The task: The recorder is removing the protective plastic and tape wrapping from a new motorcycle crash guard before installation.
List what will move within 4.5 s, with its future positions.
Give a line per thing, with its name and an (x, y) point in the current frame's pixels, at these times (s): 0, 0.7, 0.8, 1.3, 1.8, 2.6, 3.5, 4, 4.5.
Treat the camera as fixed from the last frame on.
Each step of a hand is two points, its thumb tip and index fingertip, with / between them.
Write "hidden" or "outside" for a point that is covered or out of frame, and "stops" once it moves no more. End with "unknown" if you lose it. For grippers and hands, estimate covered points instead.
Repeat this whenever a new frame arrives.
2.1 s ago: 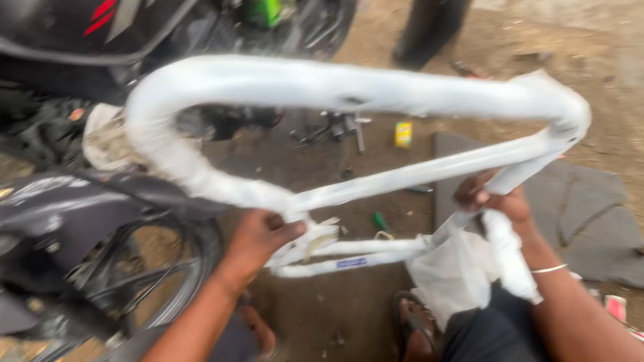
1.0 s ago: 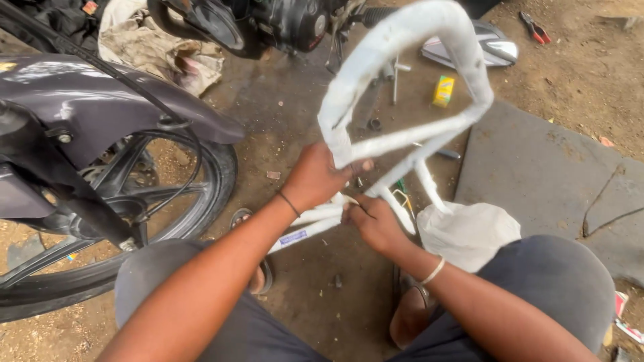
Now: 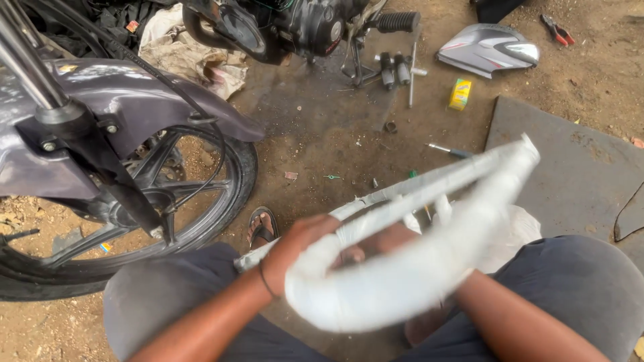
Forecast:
white-wrapped motorcycle crash guard: (402, 226) (374, 284) (367, 282) (359, 272) (347, 271) (333, 272) (330, 275) (328, 274) (318, 280)
left hand: (344, 258)/(347, 241) (344, 326)/(342, 321) (341, 323)/(338, 319) (333, 321)/(332, 316) (326, 323)/(326, 317) (339, 308)/(340, 303) (301, 306)/(306, 278) (304, 305)/(307, 275) (287, 304)/(289, 303)
right hand: (354, 242)/(351, 224) (344, 319)/(338, 309) (345, 304)/(336, 293) (338, 271)/(337, 268) (326, 272)/(326, 267) (315, 266)/(316, 262) (311, 270)/(322, 285) (317, 287)/(319, 291) (312, 286)/(315, 281)

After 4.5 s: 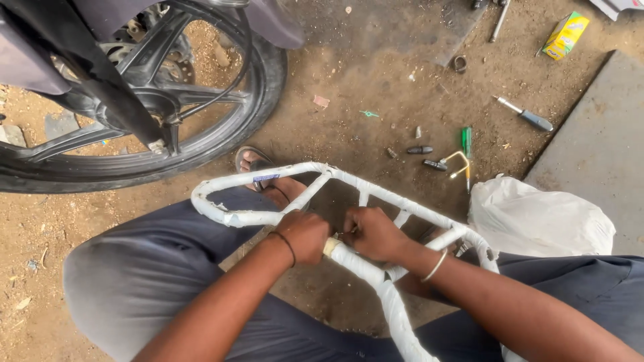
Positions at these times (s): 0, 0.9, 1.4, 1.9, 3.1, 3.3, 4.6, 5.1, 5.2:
white-wrapped motorcycle crash guard: (352, 231) (358, 231) (353, 241) (355, 234) (381, 155) (383, 158) (354, 209) (352, 221) (353, 226)
yellowish piece of packing tape: (331, 246) (361, 255) (346, 264) (357, 292) (335, 288) (326, 270) hidden hidden hidden
left hand: (313, 248)/(315, 247) (346, 258)/(356, 245) (316, 276)/(327, 268) (314, 288)/(334, 285) (359, 305)/(350, 300) (346, 305)/(334, 284) (318, 179)/(319, 181) (323, 202)/(325, 203) (319, 209)/(326, 210)
right hand: (344, 238)/(349, 232) (380, 271)/(384, 261) (423, 359)/(428, 327) (491, 354)/(454, 335) (385, 167)/(403, 149) (383, 174)/(400, 151) (338, 187)/(344, 185) (333, 184)/(340, 189) (326, 189)/(334, 197)

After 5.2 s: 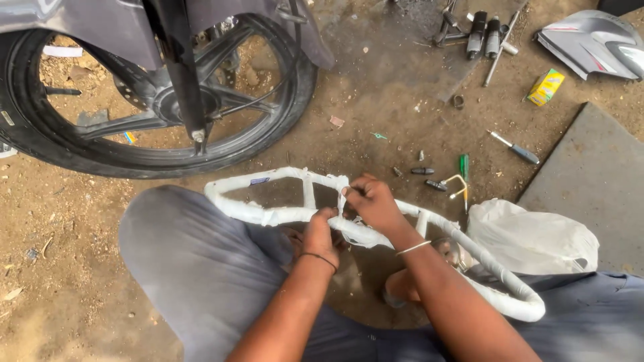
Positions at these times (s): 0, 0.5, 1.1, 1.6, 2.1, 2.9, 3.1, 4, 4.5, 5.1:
white-wrapped motorcycle crash guard: (367, 226) (369, 230) (374, 227) (370, 229) (373, 228) (383, 236) (380, 235) (373, 226) (377, 223) (376, 217)
left hand: (337, 210)/(342, 212) (321, 226)/(314, 225) (338, 216)/(336, 217) (344, 233)/(339, 233) (339, 238)/(351, 231) (340, 259)/(341, 254) (360, 243)/(352, 243) (347, 234)/(338, 244) (328, 233)/(332, 239) (352, 248)/(350, 242)
right hand: (346, 190)/(352, 199) (340, 221)/(340, 227) (349, 207)/(343, 211) (357, 213)/(361, 226) (361, 243)/(356, 253) (365, 258)/(362, 260) (375, 225)/(377, 215) (358, 234)/(362, 217) (360, 232)/(366, 217) (342, 219)/(329, 225)

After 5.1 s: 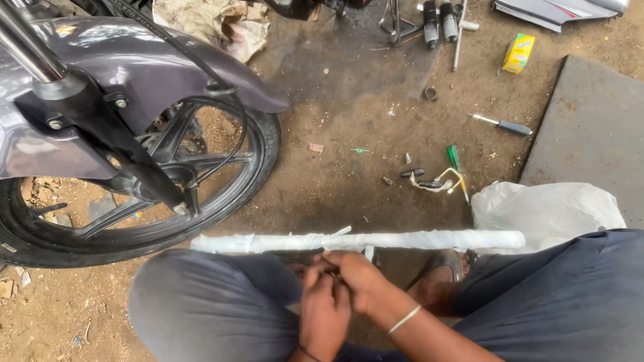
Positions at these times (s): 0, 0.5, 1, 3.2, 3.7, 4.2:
white-wrapped motorcycle crash guard: (357, 242) (354, 237) (352, 240) (344, 235) stops
left hand: (338, 282)/(337, 275) (309, 231)/(295, 218) (312, 243)/(298, 236) (312, 233)/(291, 226) (332, 220)/(330, 198) (350, 227)/(336, 210)
right hand: (325, 253)/(315, 262) (337, 259)/(334, 275) (326, 213)/(330, 216) unknown

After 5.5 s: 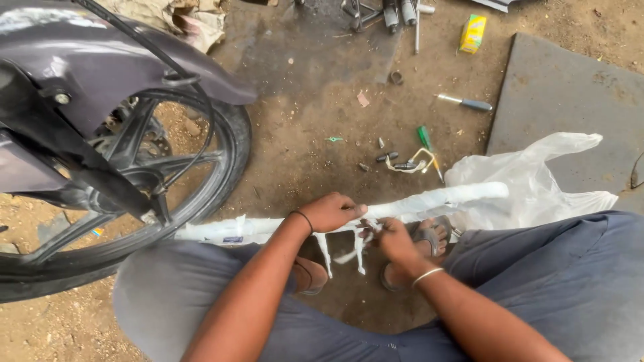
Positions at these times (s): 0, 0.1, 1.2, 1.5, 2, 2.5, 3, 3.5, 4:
white-wrapped motorcycle crash guard: (347, 218) (349, 220) (355, 221) (356, 230) (349, 230) (369, 199) (371, 179) (363, 175) (355, 185)
left hand: (364, 209)/(351, 213) (360, 196)/(344, 215) (319, 270)/(318, 257) (323, 285)/(321, 279) (308, 223)/(302, 225) (332, 207)/(334, 200) (324, 234)/(323, 234) (349, 288)/(349, 283) (354, 306)/(362, 280)
right hand: (368, 229)/(357, 227) (373, 228)/(366, 232) (373, 203)/(362, 214) (366, 216)/(363, 221) (360, 218)/(357, 224) (402, 178)/(377, 180) (389, 163)/(379, 167) (383, 165)/(379, 186) (332, 216)/(329, 221)

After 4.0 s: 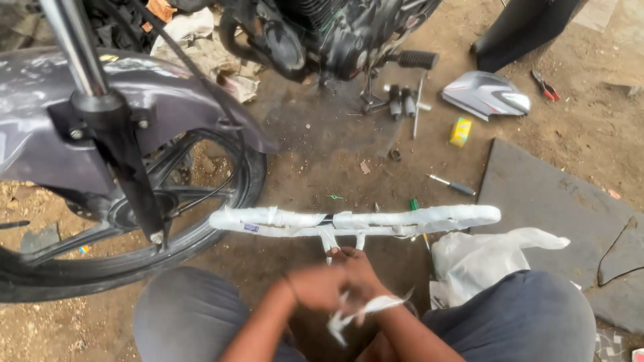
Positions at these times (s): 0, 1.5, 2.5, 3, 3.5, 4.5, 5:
white-wrapped motorcycle crash guard: (357, 223) (371, 215) (376, 221) (389, 219) (381, 220) (385, 211) (387, 207)
left hand: (358, 318)/(363, 299) (326, 224)/(328, 215) (317, 247)/(309, 228) (323, 242)/(317, 220) (327, 217)/(323, 211) (279, 210)/(250, 216) (307, 219)/(268, 212)
right hand: (333, 248)/(329, 254) (347, 255)/(346, 246) (335, 253)/(332, 244) (325, 226)/(331, 224) (320, 247)/(327, 244) (316, 228)/(321, 213) (316, 232)/(320, 229)

